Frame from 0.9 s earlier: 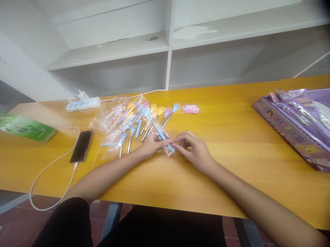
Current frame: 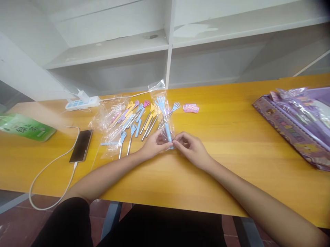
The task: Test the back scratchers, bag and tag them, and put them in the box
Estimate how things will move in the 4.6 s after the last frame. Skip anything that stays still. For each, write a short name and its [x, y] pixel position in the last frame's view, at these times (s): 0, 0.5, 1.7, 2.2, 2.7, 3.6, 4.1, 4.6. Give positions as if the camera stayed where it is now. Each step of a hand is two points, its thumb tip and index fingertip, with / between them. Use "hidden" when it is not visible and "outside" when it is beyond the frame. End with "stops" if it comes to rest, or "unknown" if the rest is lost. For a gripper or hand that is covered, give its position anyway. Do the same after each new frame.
blue back scratcher in clear bag: [166, 121] [167, 124] [175, 148] [175, 159] [176, 168] [175, 176] [172, 174] [172, 174]
left hand: [174, 145]/[172, 134] [173, 144]/[173, 135] [174, 149]/[172, 150] [164, 133]/[163, 134] [166, 135]/[168, 123] [172, 144]/[170, 125] [170, 142]/[168, 123] [169, 140]/[172, 127]
right hand: [174, 141]/[176, 143] [174, 143]/[179, 153] [176, 139]/[175, 140] [170, 149]/[171, 150] [172, 159]/[173, 161] [195, 116]/[193, 114] [194, 110]/[197, 107] [195, 114]/[199, 112]

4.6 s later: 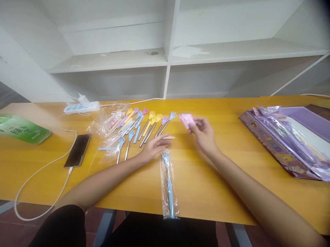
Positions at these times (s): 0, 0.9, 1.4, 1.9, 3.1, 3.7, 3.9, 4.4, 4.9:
blue back scratcher in clear bag: [169, 180] [172, 187] [172, 186] [173, 189] [172, 185] [171, 187] [171, 185] [169, 187] [169, 187]
pink paper tag: [187, 121] [174, 139] [170, 143] [171, 145] [168, 147] [171, 149] [170, 148] [172, 149] [173, 148]
left hand: [167, 147]/[170, 134] [156, 137]/[171, 138] [156, 137]/[170, 137] [160, 139]/[172, 139] [158, 138]/[170, 134] [169, 147]/[169, 141] [168, 145]/[168, 143] [168, 146]/[170, 147] [167, 147]/[169, 148]
right hand: [190, 123]/[194, 122] [178, 141]/[177, 138] [176, 144]/[174, 142] [178, 145]/[172, 142] [177, 147]/[171, 144] [177, 144]/[174, 143] [176, 145]/[173, 146] [180, 145]/[179, 155] [173, 151]/[172, 150]

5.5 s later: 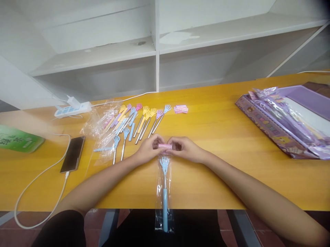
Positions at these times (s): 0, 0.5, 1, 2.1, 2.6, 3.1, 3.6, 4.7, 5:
blue back scratcher in clear bag: [165, 189] [168, 187] [162, 169] [318, 121] [314, 119] stops
pink paper tag: [165, 146] [166, 145] [156, 131] hidden hidden hidden hidden hidden hidden
blue telescopic back scratcher: [124, 144] [124, 144] [124, 144] [124, 144] [124, 144] [124, 144] [123, 152] [163, 159] [169, 152]
left hand: [169, 149]/[163, 144] [167, 150]/[163, 141] [154, 133]/[148, 131] [158, 138]/[158, 137] [162, 144]/[162, 144] [162, 151]/[166, 153] [126, 132]/[126, 132] [164, 145]/[160, 142] [147, 138]/[149, 138]
right hand: [166, 152]/[168, 150] [166, 149]/[171, 151] [163, 155]/[165, 152] outside [214, 115]/[209, 116] [184, 121]/[182, 123] [184, 121]/[183, 123] [164, 158]/[159, 162] [168, 148]/[160, 150]

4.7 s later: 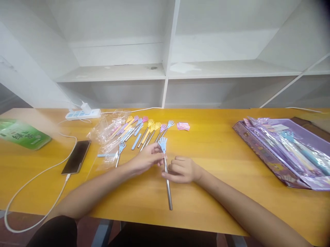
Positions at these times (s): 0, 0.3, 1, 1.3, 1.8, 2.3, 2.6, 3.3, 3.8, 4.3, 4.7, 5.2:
blue telescopic back scratcher: [167, 172] [171, 165] [181, 147] [181, 146] [179, 147] [179, 147] [179, 148] [180, 151] [178, 147] [176, 146] [177, 148] [175, 155]
blue handle grip: [137, 141] [140, 140] [148, 138] [154, 147] [155, 149] [156, 149] [156, 150] [156, 152] [157, 150] [154, 147] [155, 149] [156, 155]
left hand: [169, 157]/[165, 154] [153, 149]/[154, 149] [145, 140]/[144, 143] [158, 149]/[153, 149] [158, 151]/[154, 151] [158, 151]/[155, 151] [158, 152]/[156, 151] [159, 155]/[159, 152] [160, 151]/[159, 149] [157, 150]/[155, 148] [158, 151]/[156, 150] [154, 151]/[157, 153]
right hand: [167, 171]/[162, 174] [171, 162]/[164, 162] [179, 146]/[180, 148] [178, 143]/[181, 148] [177, 144]/[182, 150] [178, 144]/[182, 150] [179, 144]/[183, 150] [178, 149]/[182, 153] [177, 149]/[182, 151] [186, 145]/[189, 146] [186, 144]/[195, 152] [190, 141]/[187, 152]

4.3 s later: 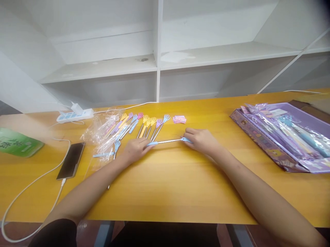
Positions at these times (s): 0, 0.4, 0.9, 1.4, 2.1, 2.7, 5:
blue telescopic back scratcher: [172, 141] [173, 144] [170, 151] [169, 157] [167, 161] [168, 158] [192, 154]
blue handle grip: [150, 144] [151, 146] [151, 152] [154, 158] [155, 162] [157, 159] hidden
left hand: [153, 147]/[151, 145] [154, 148]/[153, 147] [148, 149]/[152, 150] [150, 154]/[155, 155] [152, 159]/[157, 161] [156, 156]/[159, 158] [115, 156]/[112, 156]
right hand: [182, 139]/[186, 140] [182, 138]/[192, 146] [185, 135]/[184, 147] [181, 142]/[179, 154] [177, 147]/[175, 158] [176, 145]/[176, 155] unknown

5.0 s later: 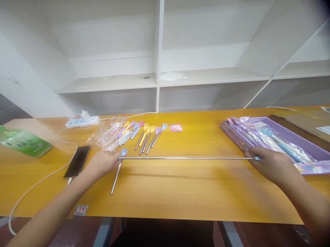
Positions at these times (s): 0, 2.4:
blue telescopic back scratcher: [187, 158] [183, 164]
left hand: [119, 158]/[117, 158] [111, 155]/[112, 160]

